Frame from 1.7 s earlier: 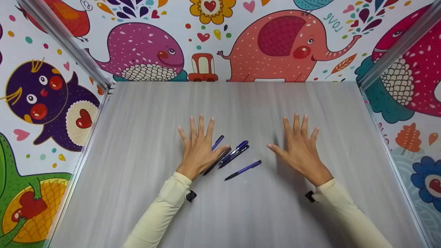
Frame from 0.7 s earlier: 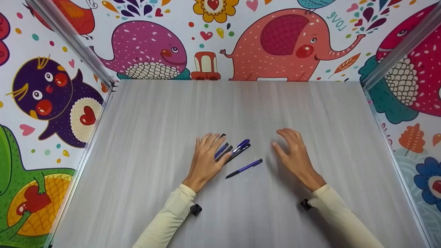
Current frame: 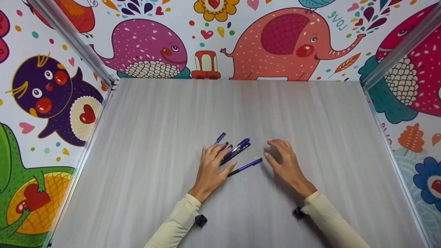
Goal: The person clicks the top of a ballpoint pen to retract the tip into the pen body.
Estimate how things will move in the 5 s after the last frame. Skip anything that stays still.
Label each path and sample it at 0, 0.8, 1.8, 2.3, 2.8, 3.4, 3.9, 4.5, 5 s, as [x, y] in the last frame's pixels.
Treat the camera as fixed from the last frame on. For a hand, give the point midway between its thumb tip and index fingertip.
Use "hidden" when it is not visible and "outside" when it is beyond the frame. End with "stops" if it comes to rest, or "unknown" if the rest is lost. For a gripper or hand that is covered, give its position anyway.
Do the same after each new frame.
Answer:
blue pen with black grip: [244, 168] [244, 168] [244, 168] [244, 167] [245, 167] [247, 165] [250, 160] stops
left hand: [233, 159] [236, 165] [238, 173] [236, 175] [238, 174] [241, 172] [245, 170] [250, 170] [253, 169]
right hand: [266, 152] [260, 158] [260, 164] [259, 164] [260, 164] [260, 163] [263, 157] [260, 155] [256, 155]

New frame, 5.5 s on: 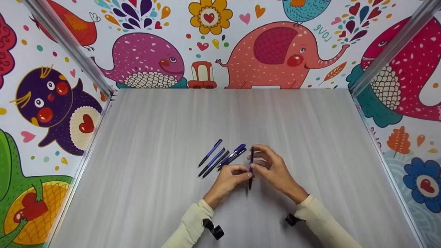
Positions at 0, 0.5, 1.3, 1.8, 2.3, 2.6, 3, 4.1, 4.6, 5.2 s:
left hand: [252, 177] [253, 179] [252, 176] [252, 179] [247, 177] [244, 176] [240, 175] [243, 179] [243, 178] [231, 171]
right hand: [251, 159] [249, 161] [250, 158] [259, 155] [260, 156] [263, 160] [264, 167] [267, 171] [265, 170] [260, 164]

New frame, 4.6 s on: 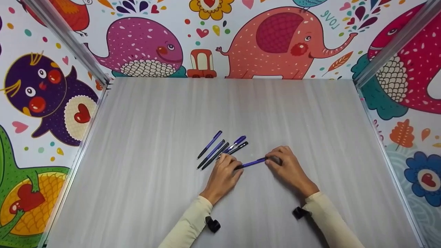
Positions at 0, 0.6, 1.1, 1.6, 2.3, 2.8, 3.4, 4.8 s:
black pen: [233, 152] [233, 152] [233, 152] [233, 152] [235, 152] [241, 147] [250, 150] [253, 154]
left hand: [243, 171] [231, 164] [226, 162] [225, 161] [226, 160] [234, 159] [247, 161] [255, 167]
right hand: [266, 163] [260, 157] [252, 150] [248, 150] [250, 149] [254, 142] [259, 139] [251, 145]

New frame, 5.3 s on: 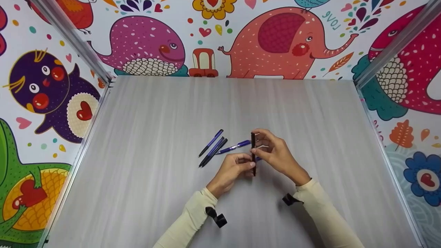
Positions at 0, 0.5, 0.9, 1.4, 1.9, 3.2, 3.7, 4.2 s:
black pen: [254, 154] [255, 150] [260, 152] [263, 149] [264, 149] [267, 152] stops
left hand: [255, 166] [256, 164] [257, 164] [256, 159] stops
right hand: [251, 145] [254, 141] [267, 140] [275, 141] [280, 146] [284, 156] stops

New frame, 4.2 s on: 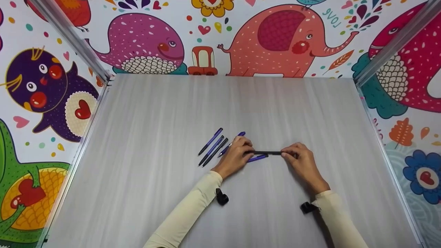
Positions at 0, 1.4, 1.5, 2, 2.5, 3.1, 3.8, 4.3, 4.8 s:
black pen: [266, 153] [255, 156] stops
blue pen with silver label: [231, 145] [231, 145] [231, 145] [231, 145] [231, 145] [231, 143] [233, 144] [237, 142] [243, 143]
left hand: [254, 156] [234, 154] [232, 154] [227, 155] [226, 156] [226, 153] [228, 150] [235, 150] [241, 153]
right hand: [282, 156] [262, 146] [260, 145] [250, 141] [245, 138] [243, 139] [245, 139] [253, 132] [253, 132]

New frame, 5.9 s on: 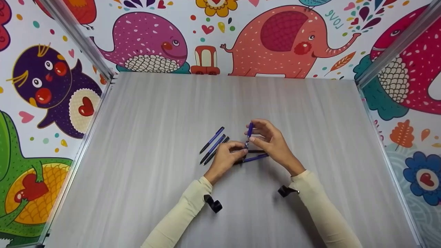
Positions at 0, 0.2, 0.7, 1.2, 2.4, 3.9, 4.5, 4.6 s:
left hand: [247, 152] [248, 153] [250, 154] [251, 156] [241, 152] [240, 143] [245, 143] [245, 143]
right hand: [250, 133] [251, 133] [248, 134] [249, 137] [260, 131] [269, 140] [273, 143] [273, 143]

